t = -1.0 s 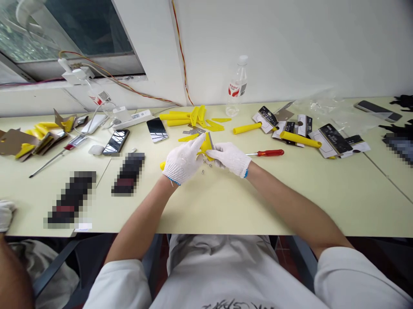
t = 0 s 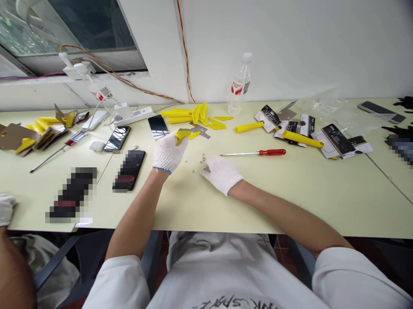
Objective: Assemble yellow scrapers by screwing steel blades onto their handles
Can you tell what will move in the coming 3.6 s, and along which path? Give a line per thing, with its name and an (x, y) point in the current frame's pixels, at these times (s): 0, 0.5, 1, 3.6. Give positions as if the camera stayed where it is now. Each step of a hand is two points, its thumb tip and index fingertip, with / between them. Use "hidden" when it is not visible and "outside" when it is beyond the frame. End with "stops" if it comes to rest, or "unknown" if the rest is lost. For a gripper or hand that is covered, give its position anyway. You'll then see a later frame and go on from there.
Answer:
yellow scraper with steel blade: (183, 136) (183, 135) (191, 141) (195, 142)
left hand: (186, 138)/(180, 146) (188, 141)/(183, 147) (199, 149)/(192, 158) unknown
right hand: (202, 171)/(206, 170) (205, 167)/(207, 170) (196, 147)/(199, 138) (200, 145)/(209, 137)

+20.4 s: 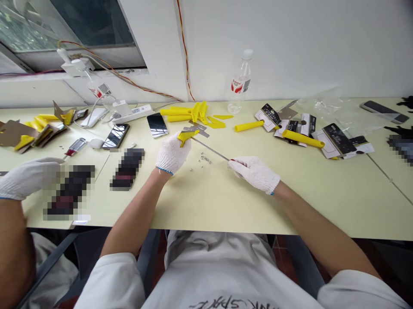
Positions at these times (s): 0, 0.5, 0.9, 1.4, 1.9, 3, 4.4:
red-handled screwdriver: (228, 160) (228, 160) (228, 161) (227, 160) (243, 145) (247, 142) (247, 142)
left hand: (185, 140)/(185, 143) (185, 140)/(184, 144) (186, 140)/(185, 144) (186, 140)/(184, 144) (185, 140)/(186, 145) (184, 140)/(186, 146) (186, 139)/(187, 122)
right hand: (228, 162)/(239, 174) (227, 162)/(236, 175) (227, 162)/(233, 175) (226, 161)/(229, 172) (245, 149)/(245, 154) (197, 168)/(198, 164) unknown

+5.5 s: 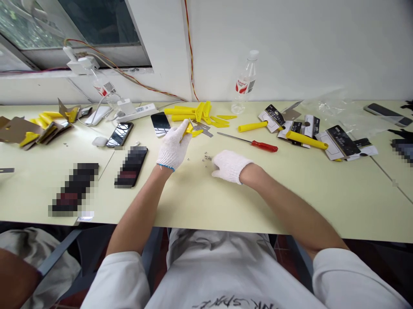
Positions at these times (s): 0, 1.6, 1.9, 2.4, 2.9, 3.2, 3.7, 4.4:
yellow scraper with steel blade: (188, 129) (203, 139) (205, 140) (199, 139) (186, 132) (187, 131) stops
red-handled screwdriver: (250, 142) (250, 142) (250, 142) (240, 139) (252, 143) (233, 153) (230, 157) (230, 156)
left hand: (187, 136)/(186, 120) (207, 147)/(205, 150) (206, 149)/(207, 154) (200, 141)/(203, 142) (189, 135)/(190, 135) (189, 135)/(188, 136) (192, 135)/(191, 137) (190, 136)/(187, 142)
right hand: (214, 172)/(217, 171) (206, 139)/(208, 144) (208, 139)/(212, 133) (234, 134)/(241, 133) (255, 147)/(258, 150) (233, 158)/(237, 163) (229, 160)/(234, 166) (230, 162)/(235, 164)

